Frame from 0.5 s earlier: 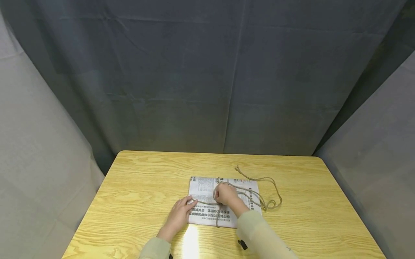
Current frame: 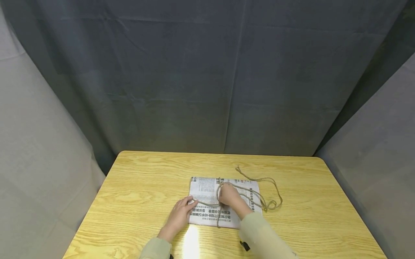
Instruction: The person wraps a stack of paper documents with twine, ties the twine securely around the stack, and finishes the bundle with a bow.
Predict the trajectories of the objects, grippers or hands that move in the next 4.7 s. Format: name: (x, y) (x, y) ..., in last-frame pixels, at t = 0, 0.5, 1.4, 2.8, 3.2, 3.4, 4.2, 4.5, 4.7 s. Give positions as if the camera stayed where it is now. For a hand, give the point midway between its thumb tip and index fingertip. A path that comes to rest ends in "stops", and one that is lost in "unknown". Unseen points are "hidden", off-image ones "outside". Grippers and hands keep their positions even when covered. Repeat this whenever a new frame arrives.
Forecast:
left hand: (202, 203) (202, 203) (202, 202) (203, 203) (204, 201) (217, 206) (230, 219) (228, 217) unknown
right hand: (226, 198) (231, 203) (232, 208) (246, 227) (244, 225) (241, 225) unknown

